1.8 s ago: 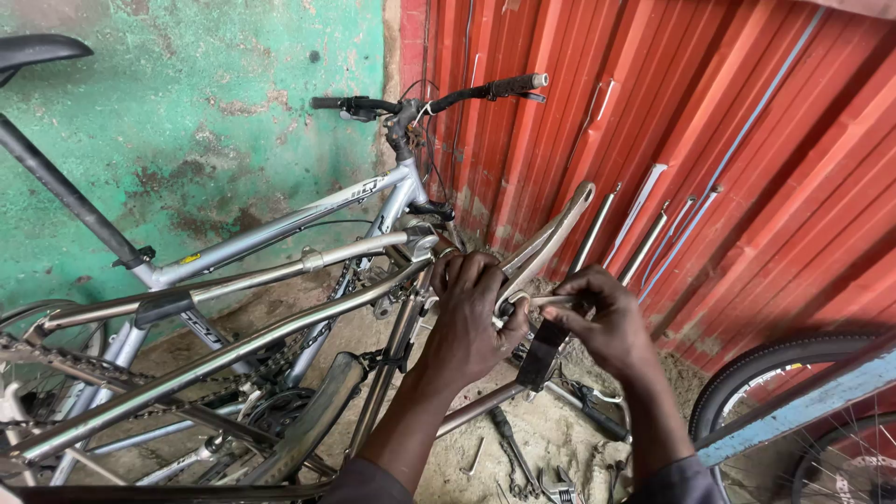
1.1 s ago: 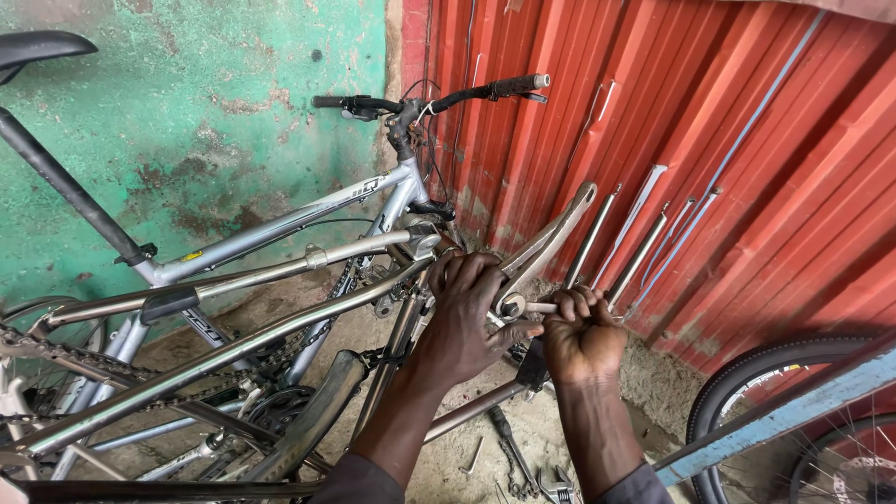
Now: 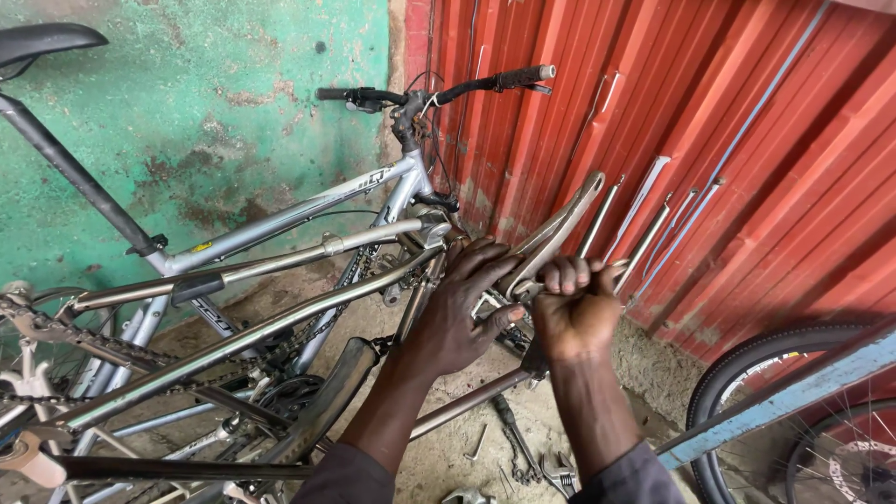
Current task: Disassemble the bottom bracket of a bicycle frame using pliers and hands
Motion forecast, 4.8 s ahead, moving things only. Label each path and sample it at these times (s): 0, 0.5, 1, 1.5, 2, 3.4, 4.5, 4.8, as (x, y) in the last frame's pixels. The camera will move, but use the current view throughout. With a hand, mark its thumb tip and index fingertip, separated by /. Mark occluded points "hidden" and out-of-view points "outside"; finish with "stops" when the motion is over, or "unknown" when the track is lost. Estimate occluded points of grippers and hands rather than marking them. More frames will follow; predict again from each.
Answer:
small steel spanner: (571, 277) (581, 237) (621, 261) (580, 233) (599, 247) (600, 237) (551, 272) (554, 264)
curved steel locking handle: (559, 235) (569, 224) (560, 236) (552, 254) (557, 257) (556, 234) (567, 224) (569, 222)
left hand: (519, 310)/(517, 265) (522, 307)/(516, 266) (507, 305)/(515, 259) (514, 306)/(517, 256) (517, 314)/(513, 253) (409, 307)/(406, 312) (385, 283)/(383, 264) (383, 285)/(380, 266)
right hand: (625, 268)/(603, 270) (580, 238)/(540, 270) (598, 239)/(594, 244) (562, 235)/(544, 242) (589, 236)/(585, 232) (600, 232)/(588, 236) (520, 248)/(511, 278) (522, 250)/(505, 273)

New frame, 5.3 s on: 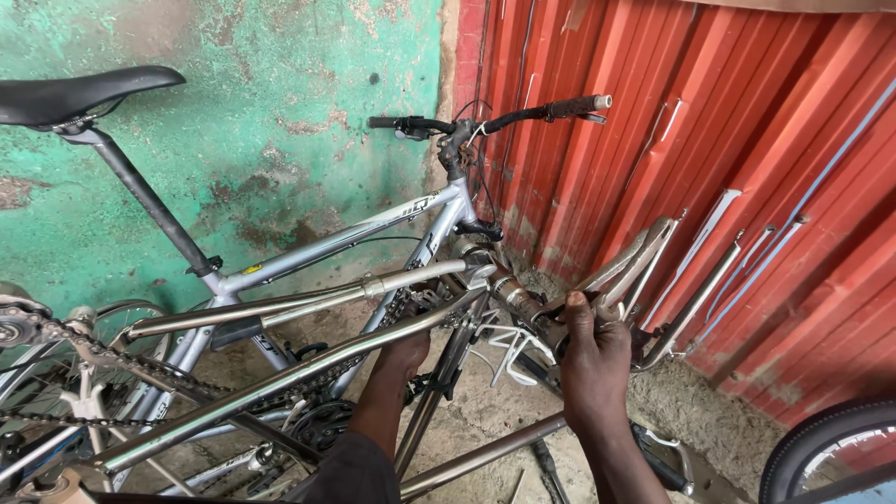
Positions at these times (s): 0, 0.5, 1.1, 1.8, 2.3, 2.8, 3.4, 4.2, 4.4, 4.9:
small steel spanner: (608, 311) (632, 320) (535, 399) outside outside hidden hidden hidden hidden hidden
red-handled pliers: hidden hidden hidden outside outside outside (602, 487) (595, 452) (591, 441) (601, 427)
steel lever tool with cylindrical socket: (616, 266) (609, 277) hidden hidden (591, 280) stops
curved steel locking handle: (630, 276) (627, 286) hidden hidden (611, 291) stops
left hand: (424, 319)/(415, 302) (423, 321)/(424, 303) (477, 461)/(463, 446) outside (462, 496)/(455, 475) (458, 394)/(459, 395) (408, 318)/(415, 306) (410, 313)/(410, 312) (411, 315)/(412, 309) (412, 314)/(417, 308)
right hand: (576, 298)/(555, 322) (616, 298)/(587, 328) (514, 389)/(515, 427) outside unknown

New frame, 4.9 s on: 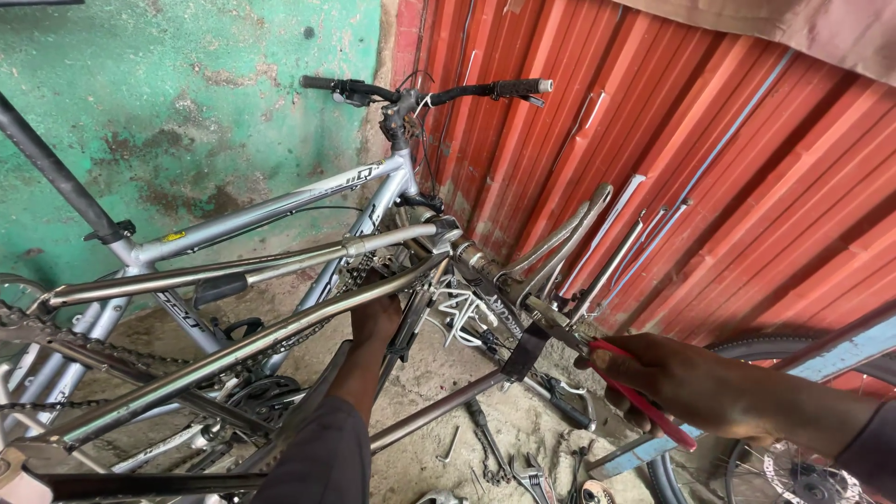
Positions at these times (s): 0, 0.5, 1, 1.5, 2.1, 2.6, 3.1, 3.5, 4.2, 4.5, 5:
red-handled pliers: (595, 350) (581, 346) (529, 353) (543, 331) (535, 331) (576, 318) (533, 336) (556, 334) (599, 446) outside hidden
curved steel locking handle: (564, 251) (564, 251) (564, 251) (564, 251) (564, 251) (564, 251) (564, 251) (572, 292) (518, 338) (520, 348) (538, 335)
left hand: (380, 280)/(385, 274) (376, 286)/(373, 277) (374, 298)/(370, 287) (387, 303)/(375, 282) (382, 302)/(374, 288) (365, 271)/(357, 235) (408, 283)/(389, 245) (389, 279)/(357, 240) (367, 286)/(359, 262) (375, 285)/(358, 278) (369, 292)/(356, 265)
right hand: (606, 365)/(594, 369) (610, 365)/(582, 366) (530, 371)/(480, 381) (529, 346)/(470, 334) (520, 350)/(507, 381) (566, 343)/(590, 354) (530, 335)/(505, 363) (532, 353)/(543, 372) (481, 481)/(480, 481) (551, 303)/(533, 341) (544, 306)/(547, 311)

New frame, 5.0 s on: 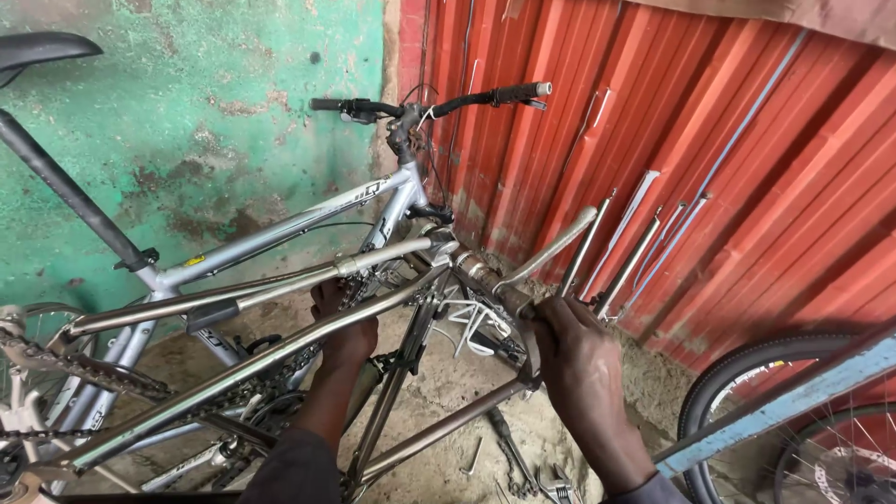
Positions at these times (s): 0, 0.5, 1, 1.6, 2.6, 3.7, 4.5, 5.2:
curved steel locking handle: (529, 350) (533, 361) (540, 368) (540, 368) (524, 370) hidden (543, 372) (543, 378)
left hand: (366, 309)/(352, 282) (373, 337)/(373, 325) (479, 295)/(486, 321) (498, 281)/(499, 288) (491, 300)/(527, 329) (510, 314)/(552, 355) (507, 310)/(536, 318) (508, 309)/(546, 339)
right hand: (533, 320)/(536, 325) (544, 312)/(530, 347) (607, 245)/(568, 256) (586, 193)/(567, 218) (533, 331)/(532, 339) (542, 329)/(530, 340) (546, 332)/(554, 334) (544, 339)/(554, 334)

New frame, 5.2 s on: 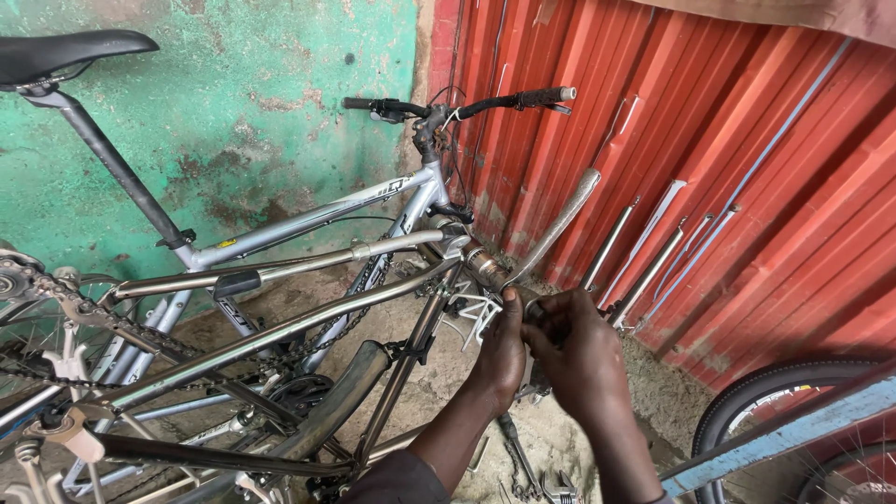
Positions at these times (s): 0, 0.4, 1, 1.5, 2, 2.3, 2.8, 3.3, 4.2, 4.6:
steel lever tool with cylindrical socket: (556, 231) (550, 229) (552, 229) (554, 226) (557, 225) (554, 228) (561, 239) (519, 307) (504, 463) outside
curved steel locking handle: (529, 357) (526, 357) (527, 357) (533, 357) (531, 357) (532, 353) (531, 351) (533, 356) (496, 494) outside
left hand: (503, 293)/(540, 326) (500, 292)/(533, 313) (507, 291)/(547, 302) (503, 287)/(543, 320) (505, 288)/(555, 303) (505, 290)/(563, 295) (504, 296)/(548, 311) (501, 301)/(523, 295) (492, 452)/(500, 470) (510, 486)/(518, 498)
right hand: (536, 323)/(546, 320) (538, 311)/(536, 318) (543, 317)/(538, 327) (542, 314)/(548, 317) (537, 319)/(546, 313) (544, 311)/(529, 336) (542, 327)/(543, 331) (568, 309)/(544, 304) (504, 440)/(511, 473) (514, 455)/(514, 484)

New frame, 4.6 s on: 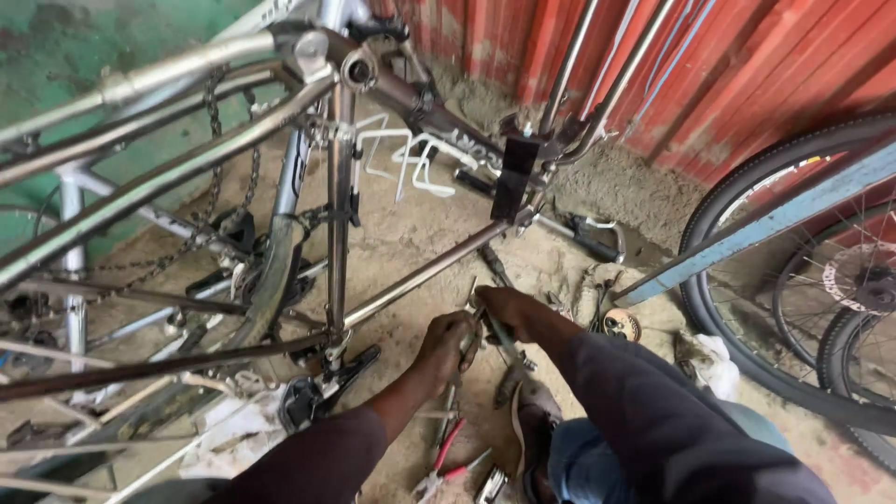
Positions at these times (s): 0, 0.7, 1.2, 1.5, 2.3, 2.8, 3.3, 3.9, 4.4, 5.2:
steel lever tool with cylindrical socket: (507, 347) (450, 219) (367, 198) (357, 186) (323, 185) (330, 179) (309, 163) (300, 193) (300, 181) (322, 135)
left hand: (470, 322)/(479, 331) (404, 251)/(413, 249) (289, 140)/(299, 141) (296, 149)/(301, 146) (255, 99)/(301, 104) (254, 98)/(290, 106) (292, 171)/(313, 171) (259, 143)/(288, 161) (260, 180)/(240, 217) (316, 141)/(304, 181)
right hand: (476, 291)/(481, 317) (460, 115)/(428, 140) (373, 97)/(353, 115) (362, 73)/(360, 115) (370, 50)/(340, 53) (372, 43)/(341, 62) (360, 34)/(331, 55) (350, 44)/(345, 86) (378, 57)/(375, 106) (348, 62)/(365, 96)

